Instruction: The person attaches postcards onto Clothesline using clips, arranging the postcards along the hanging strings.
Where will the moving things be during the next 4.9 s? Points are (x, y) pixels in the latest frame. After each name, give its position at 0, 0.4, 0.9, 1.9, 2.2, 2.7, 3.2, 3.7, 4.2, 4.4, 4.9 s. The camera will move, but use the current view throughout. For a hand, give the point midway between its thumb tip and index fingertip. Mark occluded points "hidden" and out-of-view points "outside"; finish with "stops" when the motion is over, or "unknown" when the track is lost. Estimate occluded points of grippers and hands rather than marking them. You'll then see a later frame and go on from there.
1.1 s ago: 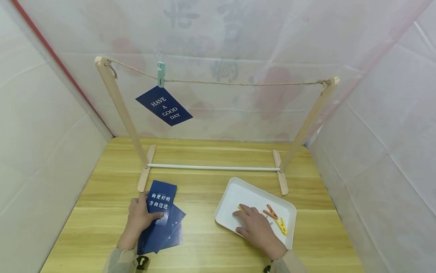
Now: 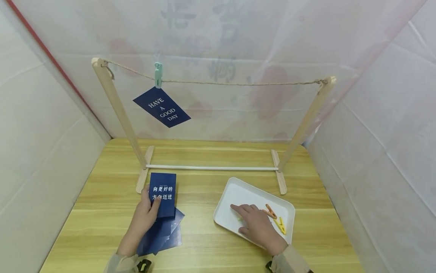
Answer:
blue postcard with two lines of large Chinese text: (162, 195) (164, 195) (168, 191) (178, 187) (178, 184) (176, 178) (175, 169) (178, 161) (179, 154) (179, 151) (182, 144)
pale yellow clothespin: hidden hidden hidden (247, 197) (249, 193) (250, 189) (250, 179) (251, 169) (248, 156) (246, 151) (242, 142)
left hand: (156, 192) (159, 196) (162, 191) (171, 186) (171, 184) (168, 178) (167, 169) (170, 160) (169, 152) (169, 149) (172, 142)
right hand: (238, 221) (240, 221) (243, 222) (247, 203) (248, 199) (248, 191) (248, 183) (248, 171) (245, 158) (243, 152) (237, 144)

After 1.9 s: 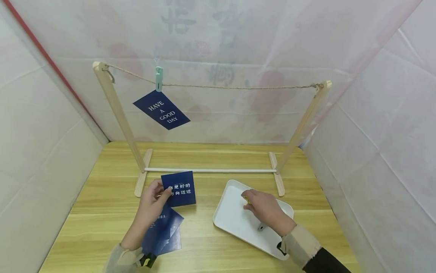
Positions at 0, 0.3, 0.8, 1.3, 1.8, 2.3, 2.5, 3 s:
blue postcard with two lines of large Chinese text: (178, 190) (178, 186) (176, 180) (175, 171) (178, 163) (179, 156) (179, 153) (182, 147)
pale yellow clothespin: (247, 199) (248, 195) (249, 190) (249, 181) (250, 170) (247, 157) (245, 153) (240, 144)
left hand: (171, 188) (171, 186) (167, 181) (167, 171) (170, 162) (169, 154) (169, 151) (172, 144)
right hand: (247, 205) (247, 200) (247, 193) (247, 185) (247, 173) (244, 160) (242, 154) (236, 146)

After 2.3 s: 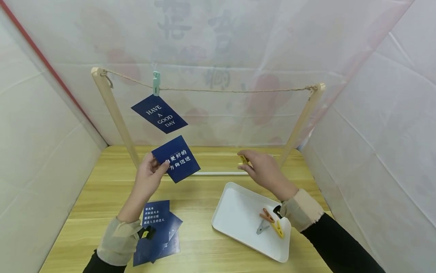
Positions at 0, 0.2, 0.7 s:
blue postcard with two lines of large Chinese text: (176, 159) (176, 156) (179, 150)
pale yellow clothespin: (244, 159) (242, 155) (237, 146)
left hand: (167, 157) (167, 154) (170, 147)
right hand: (241, 162) (240, 156) (233, 148)

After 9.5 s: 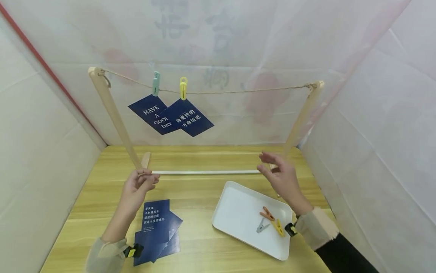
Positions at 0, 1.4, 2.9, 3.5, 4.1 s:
blue postcard with four lines of small Chinese text: (155, 222) (155, 222) (163, 220) (164, 222) (166, 219)
left hand: (152, 176) (155, 221) (159, 217) (161, 219) (163, 216)
right hand: (263, 161) (261, 220) (260, 223) (264, 218) (261, 215)

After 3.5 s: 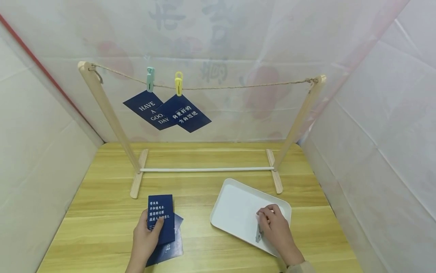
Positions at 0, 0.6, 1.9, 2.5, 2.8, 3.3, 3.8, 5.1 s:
blue postcard with four lines of small Chinese text: (161, 218) (163, 216) (161, 208) (164, 196) (169, 189) (177, 181) (181, 173) (199, 150)
orange clothespin: (263, 217) (264, 215) (264, 195) (261, 179) (258, 172) (253, 164) (250, 160) (248, 146)
left hand: (159, 216) (160, 212) (157, 206) (160, 195) (164, 188) (170, 179) (174, 172) (193, 153)
right hand: (263, 216) (259, 213) (262, 197) (257, 181) (253, 174) (249, 167) (246, 162) (243, 147)

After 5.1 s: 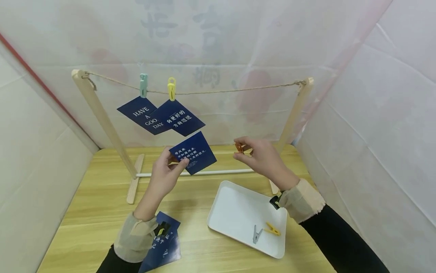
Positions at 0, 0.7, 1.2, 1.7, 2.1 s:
blue postcard with four lines of small Chinese text: (193, 153) (198, 143) (199, 136) (199, 132) (198, 129)
orange clothespin: (240, 148) (232, 133) (229, 122) (228, 108) (224, 106)
left hand: (187, 156) (191, 142) (192, 135) (191, 134) (190, 130)
right hand: (236, 149) (228, 133) (226, 123) (225, 108) (223, 101)

